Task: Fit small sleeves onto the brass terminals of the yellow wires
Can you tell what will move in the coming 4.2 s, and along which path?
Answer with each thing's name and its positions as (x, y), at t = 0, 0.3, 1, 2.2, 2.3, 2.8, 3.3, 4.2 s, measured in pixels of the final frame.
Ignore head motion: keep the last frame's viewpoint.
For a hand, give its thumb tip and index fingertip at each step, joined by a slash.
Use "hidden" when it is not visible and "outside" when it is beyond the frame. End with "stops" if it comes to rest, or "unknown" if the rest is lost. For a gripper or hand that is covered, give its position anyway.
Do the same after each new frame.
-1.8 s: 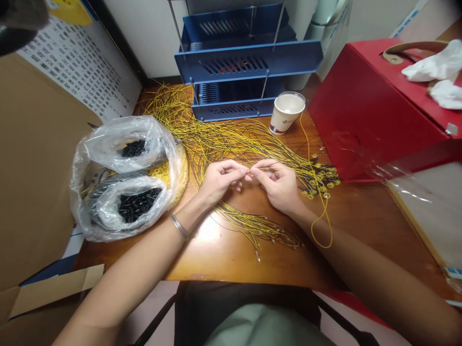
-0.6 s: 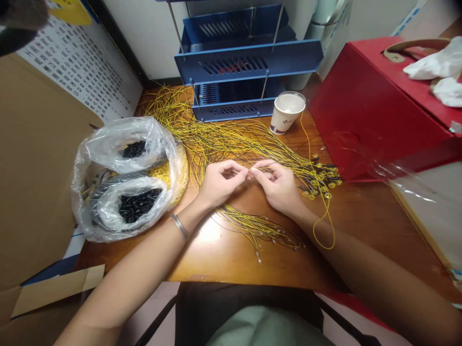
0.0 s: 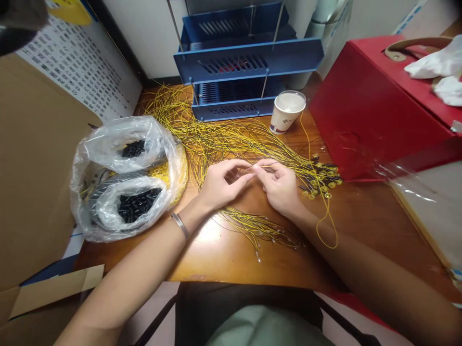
left hand: (253, 176)/(251, 168) (249, 171)/(249, 173) (247, 174)/(251, 162) (247, 170)/(251, 169) (248, 170)/(250, 169) (247, 160)/(250, 158) (253, 179)/(253, 171) (253, 178)/(231, 194)
right hand: (252, 167)/(255, 168) (250, 168)/(252, 169) (251, 169)/(251, 170) (249, 171)/(250, 172) (249, 171)/(250, 173) (251, 172)/(251, 173) (251, 173)/(253, 173) (253, 176)/(254, 179)

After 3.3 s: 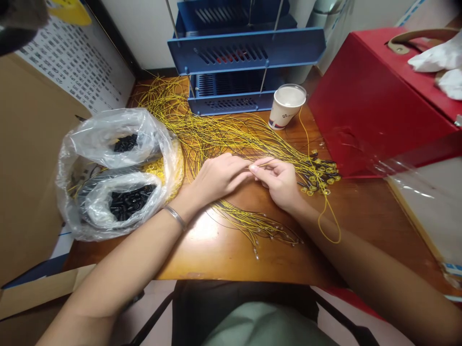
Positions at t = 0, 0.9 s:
left hand: (251, 174)/(251, 167) (251, 174)/(229, 190)

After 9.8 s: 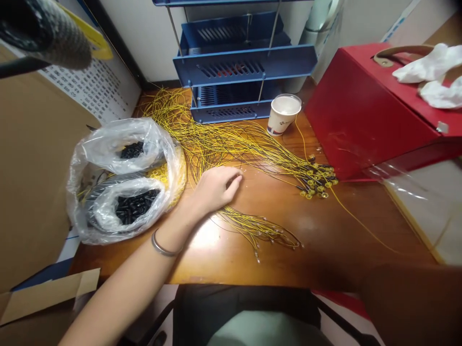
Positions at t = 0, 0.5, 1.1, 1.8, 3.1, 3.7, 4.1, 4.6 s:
thin black wire with terminal: hidden hidden (304, 146) (358, 205) (264, 167) (270, 166) (289, 175) (347, 203)
left hand: (241, 179)/(243, 180) (239, 178)/(241, 181) (247, 185)/(239, 157) (243, 172)/(245, 173) (237, 168)/(236, 175) (238, 172)/(237, 179) (242, 178)/(241, 184) (246, 169)/(243, 177)

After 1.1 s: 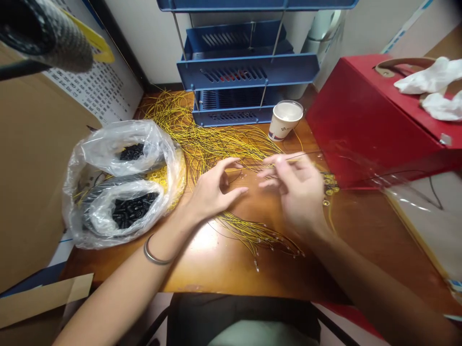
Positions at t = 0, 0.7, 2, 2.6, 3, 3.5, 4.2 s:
thin black wire with terminal: (307, 154) (361, 216) (265, 173) (272, 172) (291, 183) (349, 213) (351, 212)
left hand: (247, 191)/(240, 162) (244, 178)/(246, 178) (238, 173)/(237, 180) (238, 178)/(238, 184) (243, 183)/(241, 189) (247, 174)/(243, 182) (246, 179)/(246, 188)
right hand: (281, 154)/(281, 160) (249, 174)/(249, 177) (275, 162)/(253, 177) (242, 162)/(243, 196) (242, 181)/(245, 183) (246, 177)/(245, 179) (248, 179)/(250, 181)

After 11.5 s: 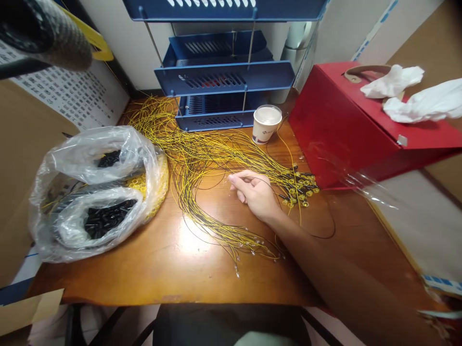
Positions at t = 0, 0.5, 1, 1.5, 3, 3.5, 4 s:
thin black wire with terminal: (331, 217) (332, 219) (329, 221) (323, 220) stops
right hand: (229, 176)/(231, 183) (228, 177)/(231, 182) (231, 175)/(233, 180) (233, 170)/(234, 172) (231, 173)/(232, 175) (230, 174)/(232, 177) (231, 176)/(233, 179)

